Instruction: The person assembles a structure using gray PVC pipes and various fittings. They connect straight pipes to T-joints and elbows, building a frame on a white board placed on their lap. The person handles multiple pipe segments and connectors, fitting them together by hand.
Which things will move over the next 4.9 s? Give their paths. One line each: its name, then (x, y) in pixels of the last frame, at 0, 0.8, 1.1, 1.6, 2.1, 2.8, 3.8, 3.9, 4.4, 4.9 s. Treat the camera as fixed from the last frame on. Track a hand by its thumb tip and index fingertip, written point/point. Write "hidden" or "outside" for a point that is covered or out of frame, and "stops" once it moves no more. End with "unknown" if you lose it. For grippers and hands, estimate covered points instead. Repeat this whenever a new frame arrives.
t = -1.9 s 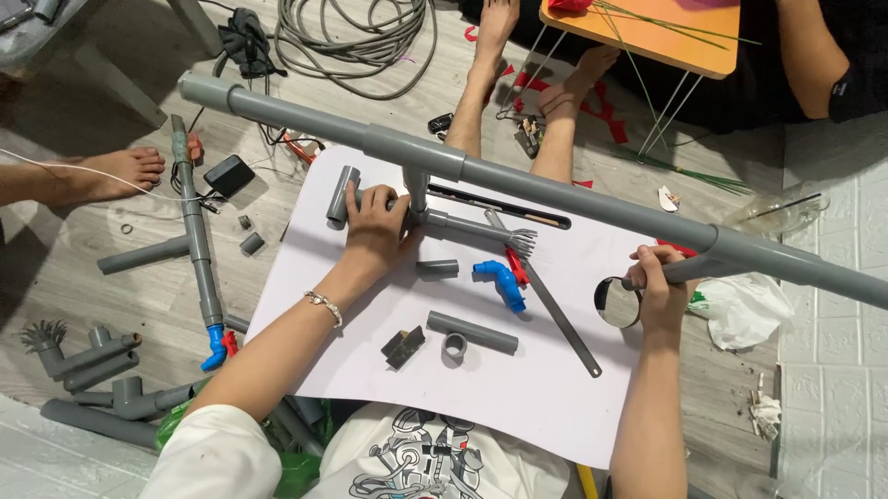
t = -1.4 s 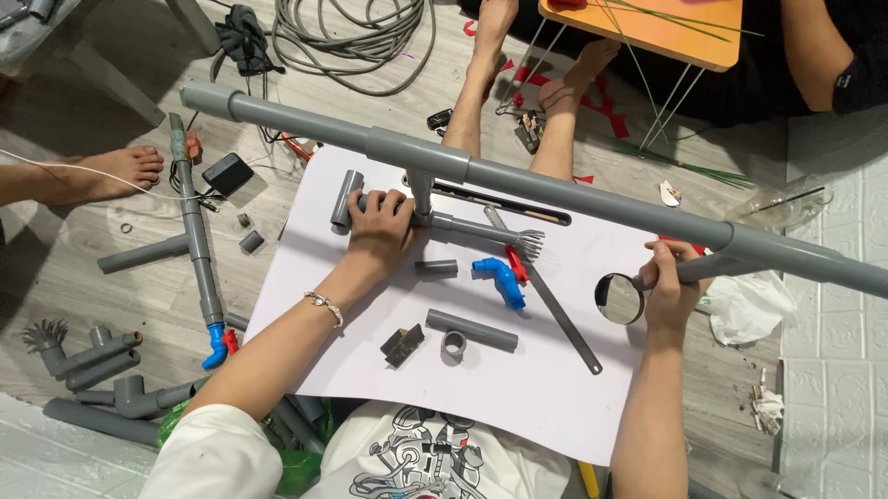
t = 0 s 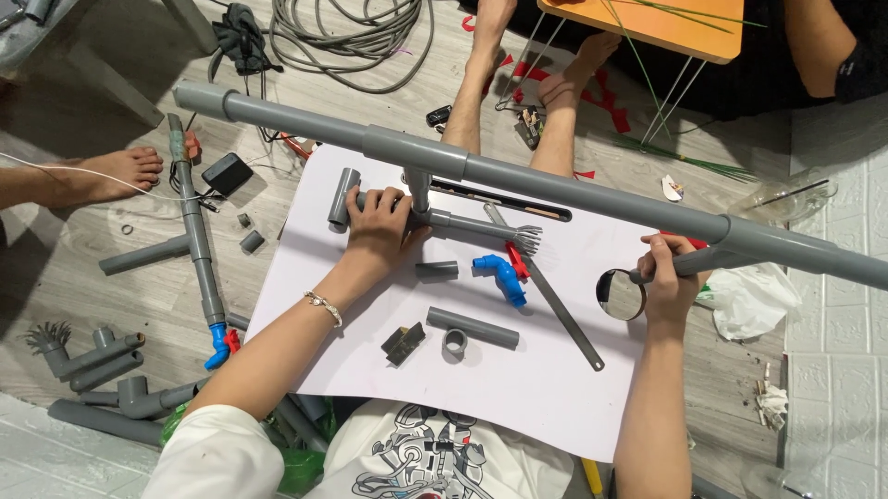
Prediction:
long gray PVC pipe frame with two handles and a claw-tipped branch: (555, 190) (556, 182) (557, 190) (561, 200) (551, 185) (546, 141) (520, 163) (515, 165) (522, 165) (525, 164)
left hand: (426, 230)/(410, 207) (429, 229)/(413, 207) (427, 235)/(411, 213) (441, 239)/(410, 227) (417, 203)/(387, 204) (404, 122)/(410, 135) (366, 197)/(393, 202) (369, 204)/(398, 213) (395, 243)/(404, 247) (401, 179)/(399, 125)
right hand: (657, 236)/(644, 240) (669, 230)/(654, 239) (672, 234)/(656, 241) (677, 244)/(667, 249) (646, 235)/(627, 247) (600, 251)/(581, 275) (604, 239)/(594, 260) (605, 237)/(596, 258) (615, 227)/(604, 245) (627, 221)/(614, 234)

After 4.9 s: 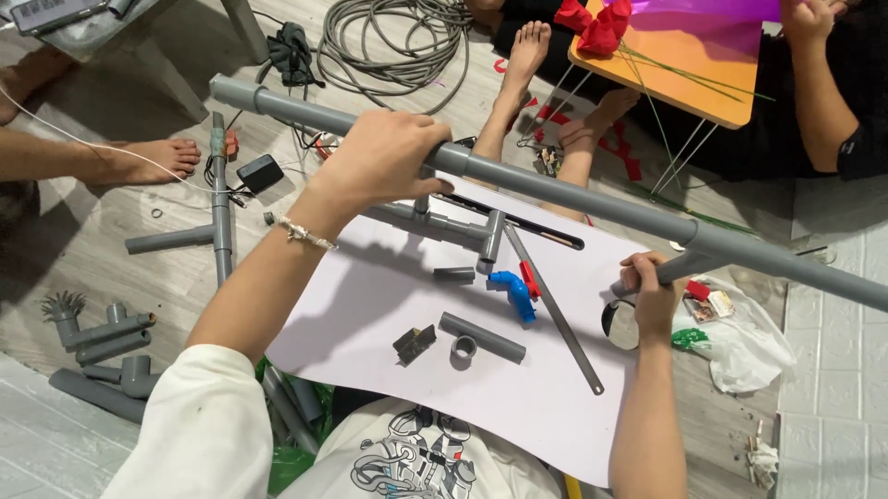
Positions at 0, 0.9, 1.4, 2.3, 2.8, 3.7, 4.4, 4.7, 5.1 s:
long gray PVC pipe frame with two handles and a claw-tipped branch: (549, 190) (581, 200) (581, 198) (580, 192) (579, 199) (560, 185) (593, 203) (586, 203) (586, 215)
left hand: (437, 189)/(443, 141) (475, 186)/(477, 153) (475, 184)/(470, 163) (459, 216)/(435, 228) (462, 240)/(452, 216) (473, 236)/(455, 227) (479, 231)/(448, 229) (480, 231)/(446, 229) (486, 200)/(476, 198)
right hand: (638, 255)/(625, 266) (674, 260)/(663, 264) (675, 262)/(667, 265) (677, 253)/(663, 265) (658, 328)/(666, 316) (487, 190)/(514, 160) (587, 260)/(595, 259) (679, 280)/(731, 258) (700, 267)/(718, 268)

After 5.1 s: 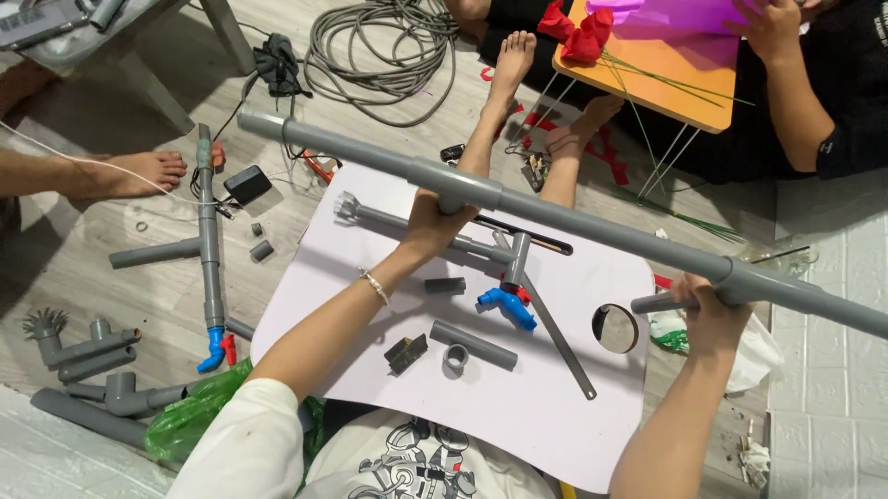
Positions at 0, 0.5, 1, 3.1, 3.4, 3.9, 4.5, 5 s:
long gray PVC pipe frame with two handles and a claw-tipped branch: (577, 225) (572, 203) (576, 199) (576, 196) (571, 191) (573, 191) (576, 188) (578, 178)
left hand: (477, 211)/(468, 208) (473, 181)/(454, 199) (473, 169)/(457, 182) (476, 152)/(463, 164) (474, 159)/(460, 174) (478, 157)/(462, 176) (486, 162)/(466, 177) (479, 148)/(458, 177)
right hand: (689, 275)/(707, 276) (660, 273)/(668, 302) (660, 279)/(665, 307) (645, 269)/(638, 282) (640, 273)/(631, 284) (649, 266)/(635, 281) (638, 264)/(627, 277) (632, 266)/(622, 283)

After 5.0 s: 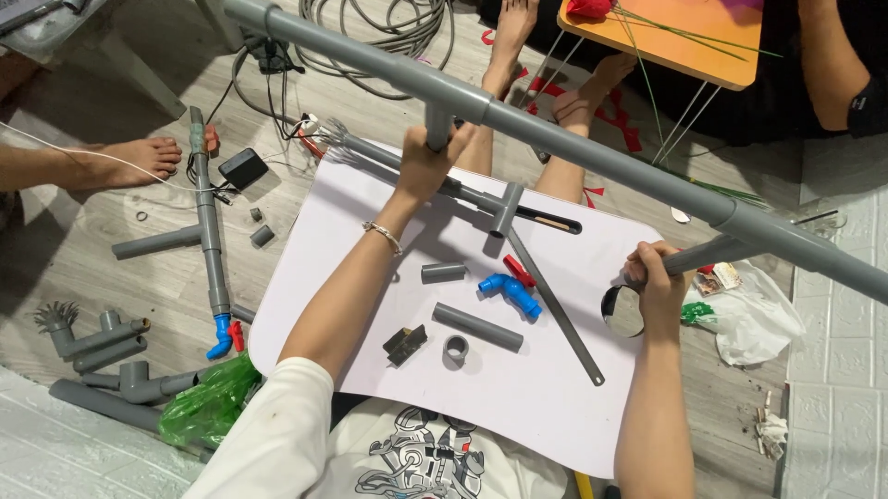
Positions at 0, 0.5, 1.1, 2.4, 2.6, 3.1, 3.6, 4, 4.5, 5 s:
long gray PVC pipe frame with two handles and a claw-tipped branch: (580, 151) (570, 111) (566, 127) (574, 146) (573, 141) (587, 130) (579, 127) (579, 127) (571, 137) (567, 148)
left hand: (471, 124)/(451, 157) (434, 95)/(426, 129) (447, 101)/(432, 129) (450, 159)/(447, 147) (448, 161)/(445, 135) (447, 157)/(445, 143) (444, 155)/(437, 131) (444, 153)/(433, 158) stops
right hand: (641, 244)/(631, 261) (624, 259)/(629, 276) (637, 272)/(657, 295) (603, 268)/(603, 296) (602, 268)/(602, 296) (611, 269)/(612, 297) (613, 272)/(615, 299) (615, 274)/(621, 299) (613, 272)/(617, 297) (606, 274)/(609, 299)

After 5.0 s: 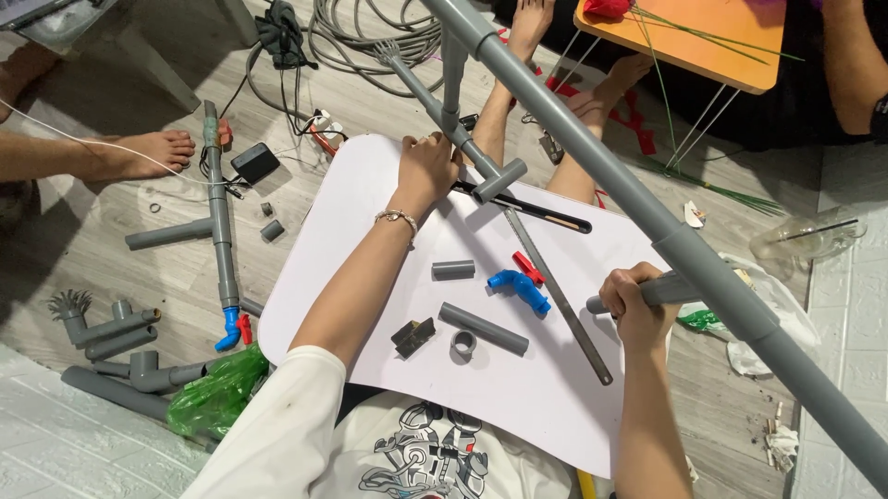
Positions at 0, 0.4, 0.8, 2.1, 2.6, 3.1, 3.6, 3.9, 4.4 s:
long gray PVC pipe frame with two handles and a claw-tipped branch: (580, 146) (589, 148) (557, 160) (555, 165) (554, 165) (559, 162) stops
left hand: (456, 150)/(446, 149) (458, 151)/(448, 151) (453, 154)/(445, 153) (454, 153)/(445, 152) (454, 155)/(446, 154) (455, 157)/(447, 153) (464, 167)/(449, 156) stops
right hand: (617, 274)/(620, 300) (616, 287)/(619, 305) (595, 292)/(604, 319) (592, 300)/(610, 336) (601, 296)/(611, 332) (603, 294)/(615, 329) stops

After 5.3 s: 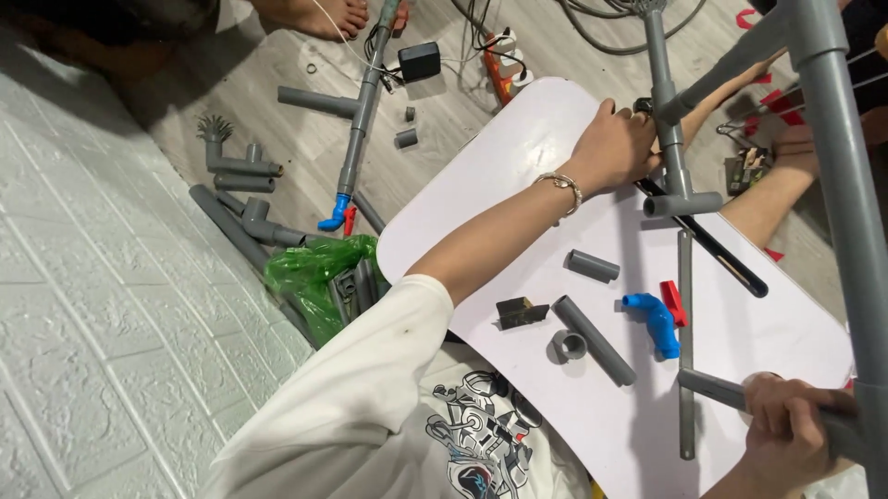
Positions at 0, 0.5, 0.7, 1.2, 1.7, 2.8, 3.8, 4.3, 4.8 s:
long gray PVC pipe frame with two handles and a claw-tipped branch: (841, 173) (850, 191) (845, 205) (834, 214) (830, 203) (851, 209) (847, 207) (840, 202) outside
left hand: (656, 155)/(641, 138) (664, 162)/(653, 144) (662, 163)/(649, 144) (660, 164)/(642, 150) (661, 161)/(638, 149) (655, 164)/(638, 151) (657, 164)/(640, 150) (654, 166)/(637, 154) (681, 162)/(678, 113)
right hand: (803, 404)/(796, 405) (802, 415)/(823, 399) (795, 412)/(813, 400) (789, 409)/(814, 391) (789, 407)/(809, 390) (835, 425)/(801, 440) (821, 411)/(800, 446) (811, 402)/(795, 438) (840, 406)/(830, 412)

